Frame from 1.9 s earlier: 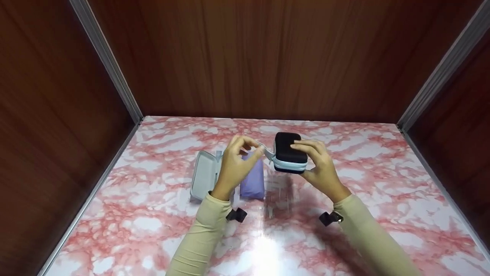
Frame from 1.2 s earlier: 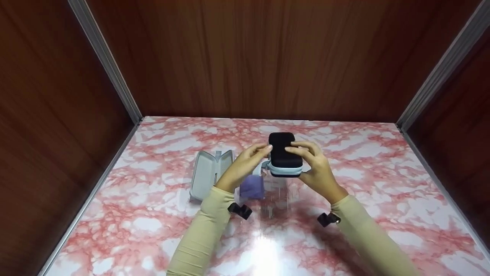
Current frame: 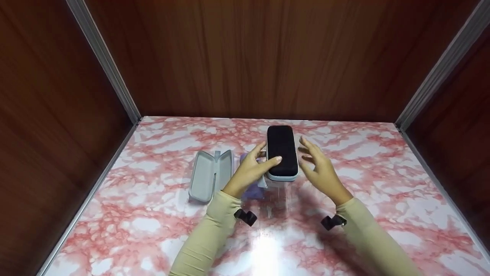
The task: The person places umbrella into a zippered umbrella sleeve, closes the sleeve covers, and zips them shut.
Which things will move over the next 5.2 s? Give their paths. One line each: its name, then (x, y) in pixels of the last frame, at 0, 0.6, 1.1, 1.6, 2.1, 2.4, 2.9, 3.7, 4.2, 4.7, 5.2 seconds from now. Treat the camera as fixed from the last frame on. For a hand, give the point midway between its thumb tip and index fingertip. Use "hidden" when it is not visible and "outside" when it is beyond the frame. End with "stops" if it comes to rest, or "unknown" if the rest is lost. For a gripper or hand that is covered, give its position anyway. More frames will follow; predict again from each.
black zippered umbrella case: (282, 153) (286, 159) (290, 167) (293, 174) stops
left hand: (276, 147) (283, 153) (288, 161) (290, 167) (292, 170) (292, 171) (293, 171) (284, 165) (274, 159) (247, 153) (219, 159)
right hand: (303, 147) (300, 151) (303, 159) (305, 167) (307, 168) (306, 170) (306, 170) (306, 163) (294, 161) (275, 166) (253, 172)

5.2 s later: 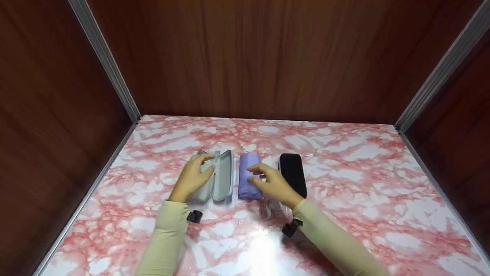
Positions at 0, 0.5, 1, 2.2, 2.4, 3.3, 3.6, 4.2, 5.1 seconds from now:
left hand: (219, 159) (200, 165) (198, 169) (208, 164) stops
right hand: (253, 172) (238, 177) (237, 180) (242, 182) (249, 175) (257, 168) (258, 170) (257, 174) (252, 160)

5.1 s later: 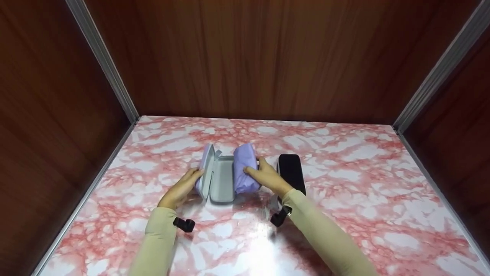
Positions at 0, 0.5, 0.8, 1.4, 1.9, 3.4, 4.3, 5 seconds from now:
lavender zippered case with gray lining: (217, 176) (217, 176) (217, 176) (218, 177) (219, 177) (226, 177) (227, 178) (230, 176)
folded purple umbrella: (246, 169) (232, 173) (227, 176) (225, 178) (225, 178) hidden hidden hidden
left hand: (208, 167) (209, 167) (210, 167) (210, 167) (210, 167) (231, 174) stops
right hand: (251, 161) (238, 166) (234, 169) (235, 170) (238, 175) (242, 180) (241, 174) (242, 174)

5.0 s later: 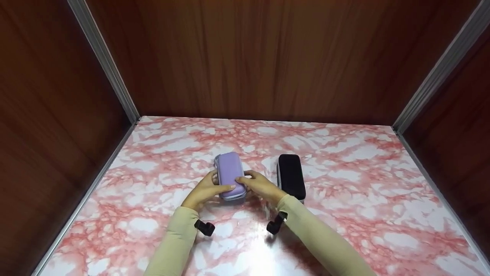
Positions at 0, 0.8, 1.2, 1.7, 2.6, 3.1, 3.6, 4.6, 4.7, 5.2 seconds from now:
lavender zippered case with gray lining: (230, 176) (242, 166) (247, 167) (250, 171) (255, 173) (254, 168) (256, 168) stops
left hand: (232, 175) (233, 166) (229, 165) (238, 167) (248, 171) (247, 167) (249, 166) stops
right hand: (243, 174) (256, 162) (260, 162) (265, 162) (269, 160) (278, 152) (289, 146) (250, 169) stops

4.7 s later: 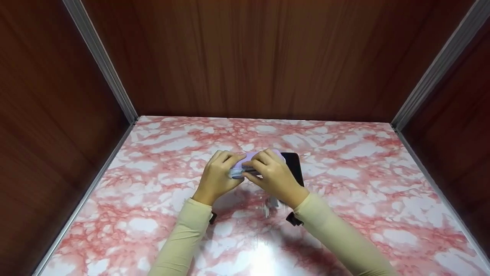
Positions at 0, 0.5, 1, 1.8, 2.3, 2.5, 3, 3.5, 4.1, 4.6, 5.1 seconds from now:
left hand: (249, 162) (250, 163) (250, 165) (247, 161) (245, 162) (245, 161) (244, 162) (243, 162) (241, 161) stops
right hand: (247, 168) (249, 171) (251, 174) (250, 170) (254, 169) (255, 169) (262, 168) (270, 165) (280, 160) stops

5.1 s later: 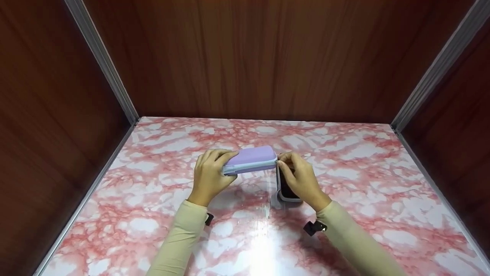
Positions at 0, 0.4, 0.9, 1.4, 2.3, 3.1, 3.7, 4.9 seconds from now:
left hand: (239, 159) (242, 159) (241, 159) (244, 160) (250, 161) (260, 159) (256, 157) (256, 153)
right hand: (283, 160) (286, 158) (285, 157) (281, 154) (276, 163) (268, 164) (267, 163) (260, 165)

